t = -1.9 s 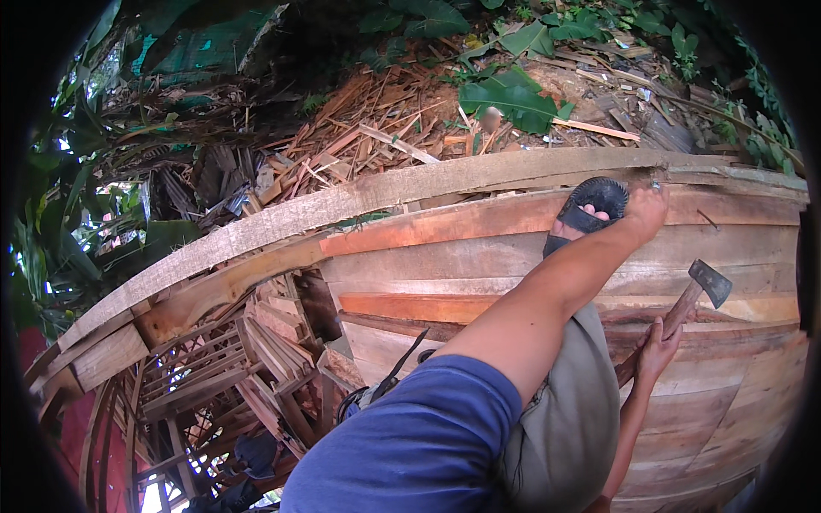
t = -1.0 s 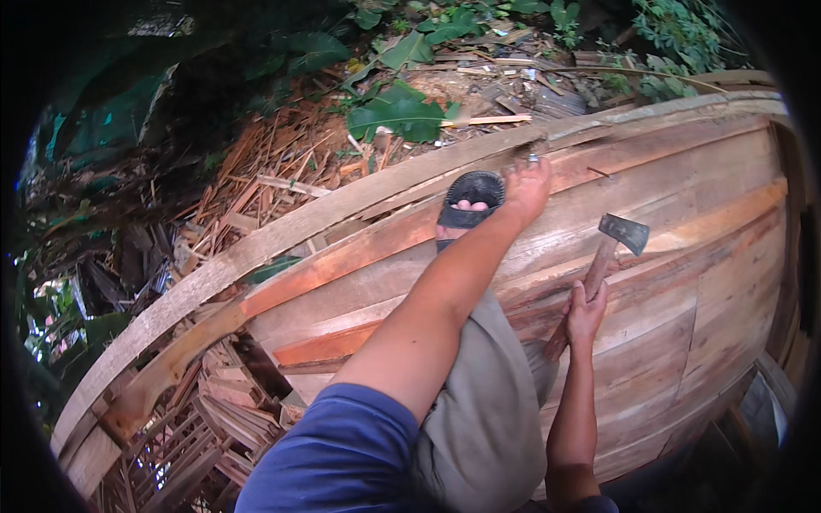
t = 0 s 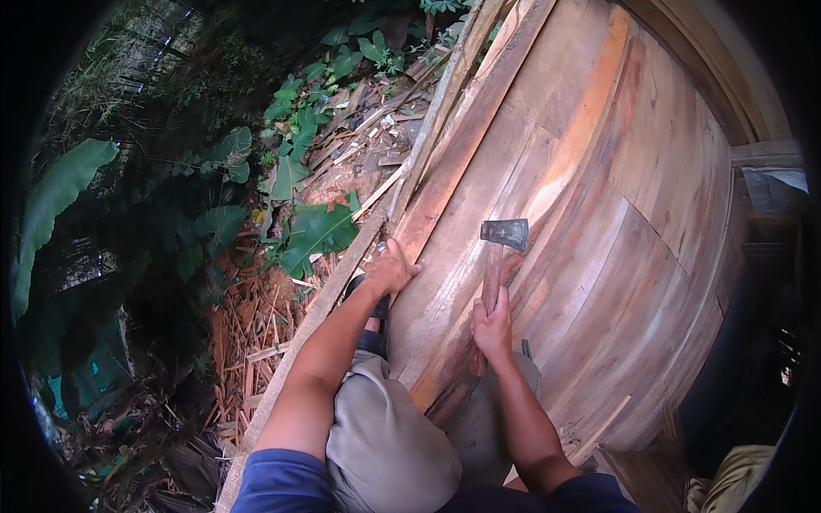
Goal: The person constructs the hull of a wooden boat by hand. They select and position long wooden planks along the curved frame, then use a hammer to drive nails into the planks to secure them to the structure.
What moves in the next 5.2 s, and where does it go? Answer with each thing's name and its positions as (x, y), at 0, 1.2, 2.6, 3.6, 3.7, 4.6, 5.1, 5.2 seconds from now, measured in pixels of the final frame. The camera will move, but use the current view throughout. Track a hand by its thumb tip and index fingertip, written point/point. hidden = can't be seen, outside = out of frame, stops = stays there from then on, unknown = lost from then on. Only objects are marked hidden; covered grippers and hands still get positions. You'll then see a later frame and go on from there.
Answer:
hatchet with wooden handle: (494, 276) (511, 260) (545, 246) (672, 315) (657, 330) (650, 323) (501, 251) (600, 273)
left hand: (421, 267)/(393, 250) (407, 280)/(385, 250) (403, 286)/(385, 259) (399, 280)/(381, 252) (405, 280)/(387, 252) (404, 282)/(385, 250) (398, 294)/(385, 256) (392, 303)/(380, 265)
right hand: (480, 302)/(490, 289) (475, 296)/(496, 277) (502, 285)/(518, 269) (572, 266)/(582, 252) (529, 270)/(541, 259) (539, 290)/(560, 280) (462, 288)/(473, 281) (495, 287)/(504, 287)

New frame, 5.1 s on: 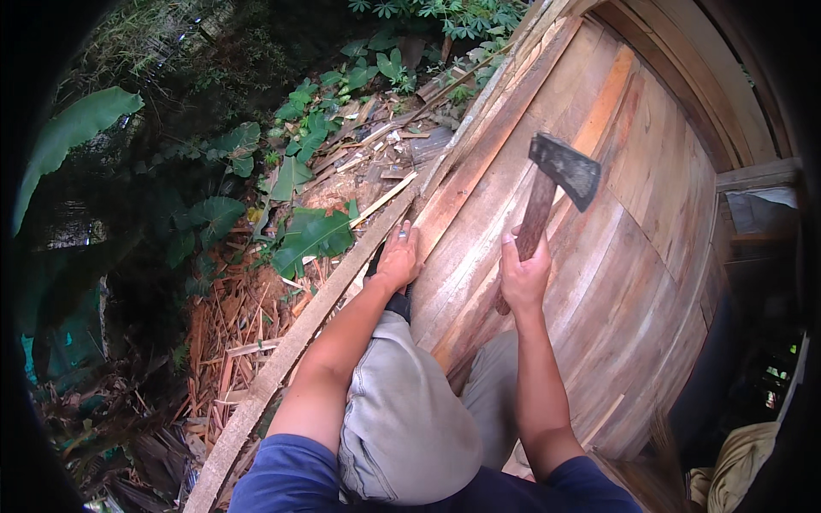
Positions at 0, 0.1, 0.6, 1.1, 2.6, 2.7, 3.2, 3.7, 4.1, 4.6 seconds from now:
hatchet with wooden handle: (539, 208) (623, 208) (606, 203) (634, 226) (491, 244) (477, 245) (485, 240) (488, 269) (476, 243) (474, 266)
left hand: (420, 269)/(412, 230) (414, 275)/(408, 237) (346, 367)/(331, 341) (345, 382)/(338, 355) (347, 392)/(342, 363) (353, 396)/(349, 367) (359, 414)/(355, 387) (358, 416)/(355, 390) (353, 405)/(352, 379) (356, 403)/(357, 378)
right hand: (505, 237)/(512, 234) (543, 222)/(550, 224) (530, 218)/(533, 225) (534, 205)/(539, 212) (463, 256)/(465, 259) (465, 254)/(470, 259) (466, 256)/(470, 259) (471, 281)/(466, 288) (476, 229)/(467, 238) (471, 250)/(466, 260)

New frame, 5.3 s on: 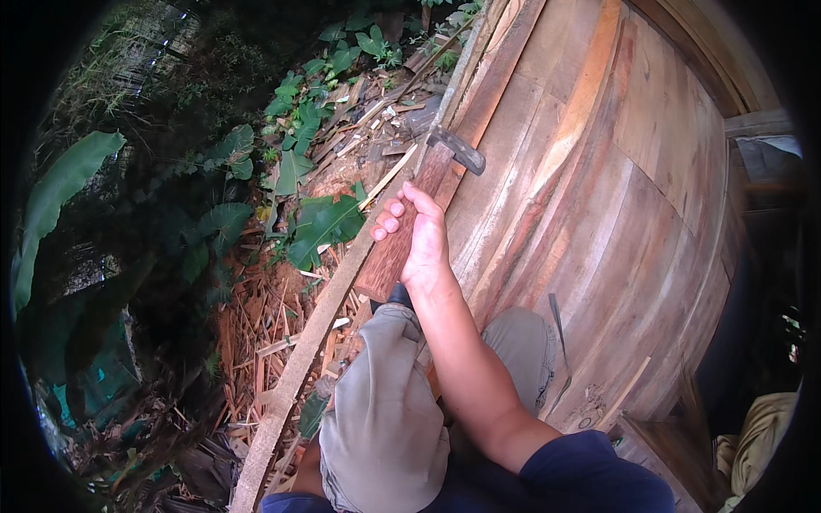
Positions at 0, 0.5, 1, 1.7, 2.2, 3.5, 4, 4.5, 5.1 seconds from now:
hatchet with wooden handle: (419, 195) (405, 201) (462, 232) (456, 224) (470, 254) (511, 215) (514, 212) (502, 179) (529, 177)
left hand: (382, 397)/(380, 372) (375, 390)/(373, 365) (370, 388)/(368, 364) (364, 381)/(362, 358) (360, 377)/(357, 355) (371, 381)/(362, 358) (367, 375)/(357, 350) stops
right hand: (415, 187)/(410, 200) (407, 194)/(403, 206) (460, 213)/(459, 226) (456, 214)/(454, 225) (462, 223)/(460, 235) (503, 239)/(507, 251) (517, 236)/(523, 226) (510, 203)/(520, 195) (534, 194)/(543, 189)

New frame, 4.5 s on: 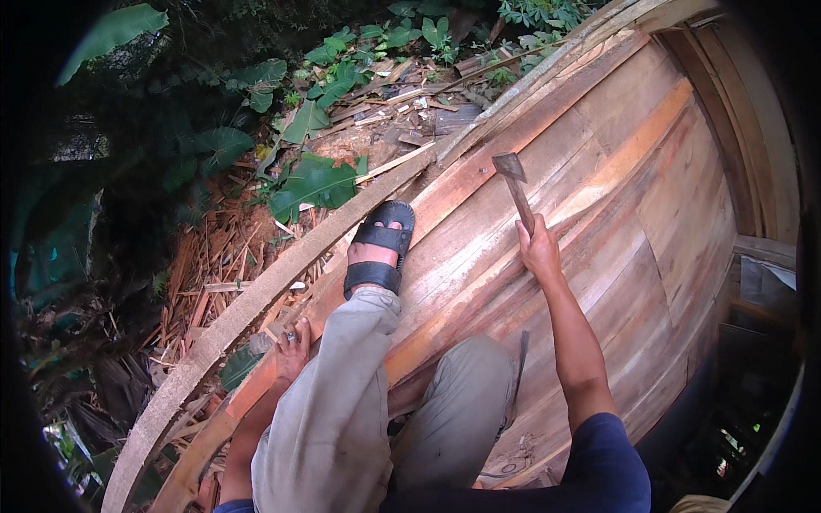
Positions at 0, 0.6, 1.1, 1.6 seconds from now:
hatchet with wooden handle: (520, 200) (547, 209) (548, 184) (526, 192)
right hand: (519, 226)/(531, 223) (546, 227)/(556, 225) (551, 215)/(558, 212) (546, 221)/(554, 214)

